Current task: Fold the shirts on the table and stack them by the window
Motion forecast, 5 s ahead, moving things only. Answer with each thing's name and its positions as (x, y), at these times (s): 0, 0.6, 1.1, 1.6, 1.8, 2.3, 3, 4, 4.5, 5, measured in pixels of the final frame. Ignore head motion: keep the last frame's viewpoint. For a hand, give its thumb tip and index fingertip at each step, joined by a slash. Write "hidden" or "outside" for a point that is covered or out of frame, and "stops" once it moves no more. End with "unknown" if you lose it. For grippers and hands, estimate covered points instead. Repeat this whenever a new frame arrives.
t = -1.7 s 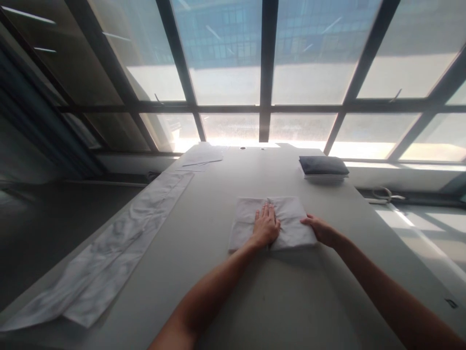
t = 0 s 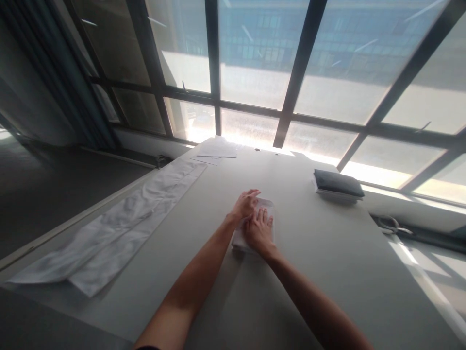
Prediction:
white shirt (compact rectangle): (255, 228) (269, 228) (271, 224) (271, 226) (271, 226) (270, 227) (281, 229) (345, 179) (342, 173) (340, 178)
left hand: (256, 202)/(260, 194) (254, 209)/(251, 207) (274, 223)/(279, 209) (266, 208)/(265, 201) (260, 204)/(259, 197) (241, 207)/(244, 206) (265, 226)/(263, 222) (290, 208)/(284, 205) (293, 211)/(291, 209) (295, 211)/(294, 211)
right hand: (246, 221)/(252, 207) (273, 237)/(261, 223) (273, 214)/(274, 203) (285, 221)/(292, 213) (289, 223)/(296, 215) (305, 233)/(304, 225) (306, 234)/(302, 227) (354, 183)/(356, 181) (349, 174)/(350, 170) (350, 186)/(353, 180)

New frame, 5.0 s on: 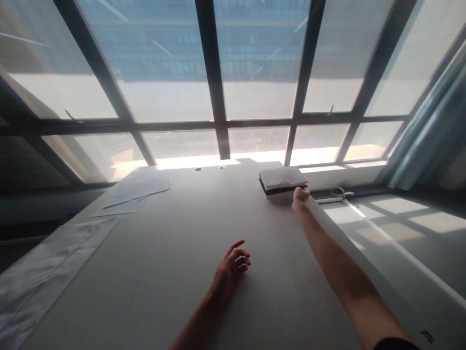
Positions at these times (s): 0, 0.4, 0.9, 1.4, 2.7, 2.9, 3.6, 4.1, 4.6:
wrinkled white long-sleeved shirt: (42, 270) (42, 270) (42, 270) outside (222, 256) (227, 246) (209, 256) (209, 260) (205, 258)
left hand: (239, 248)/(244, 242) (236, 253)/(238, 247) (220, 262)/(226, 256) outside (237, 251)/(227, 237) (240, 239)/(232, 229) (163, 242)/(165, 248) (198, 256)/(202, 243) (207, 255)/(208, 240)
right hand: (293, 185)/(294, 178) (249, 236)/(249, 224) (246, 250)/(246, 237) (248, 250)/(249, 238) (247, 243)/(246, 232) (244, 247)/(241, 235) (242, 250)/(239, 237) (242, 251)/(239, 238) (207, 259)/(211, 246)

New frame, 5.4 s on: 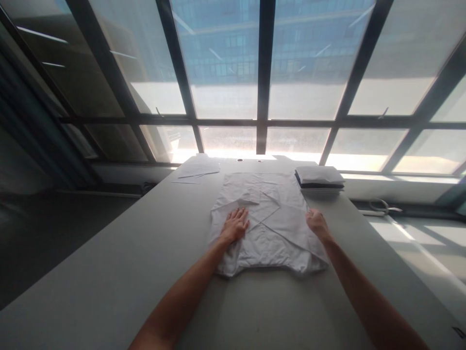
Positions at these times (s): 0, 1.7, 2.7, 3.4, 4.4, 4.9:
wrinkled white long-sleeved shirt: (264, 222) (252, 232) (251, 233) (250, 232) stops
right hand: (305, 212)/(303, 213) (268, 230)/(270, 221) (257, 220)/(252, 216) (262, 223)/(260, 217) (241, 213)/(245, 207) (376, 231)/(371, 230)

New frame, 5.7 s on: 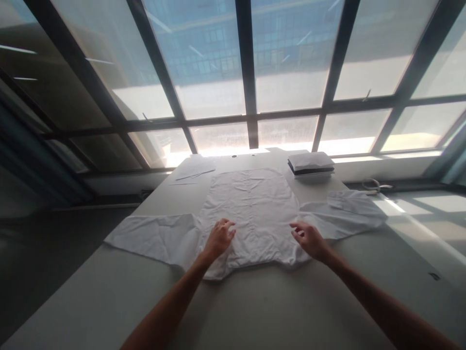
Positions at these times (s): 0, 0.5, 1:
left hand: (233, 230)/(235, 225) (235, 266)/(236, 238) (253, 242)/(259, 231)
right hand: (293, 230)/(289, 225) (273, 259)/(266, 252) (263, 231)/(259, 220)

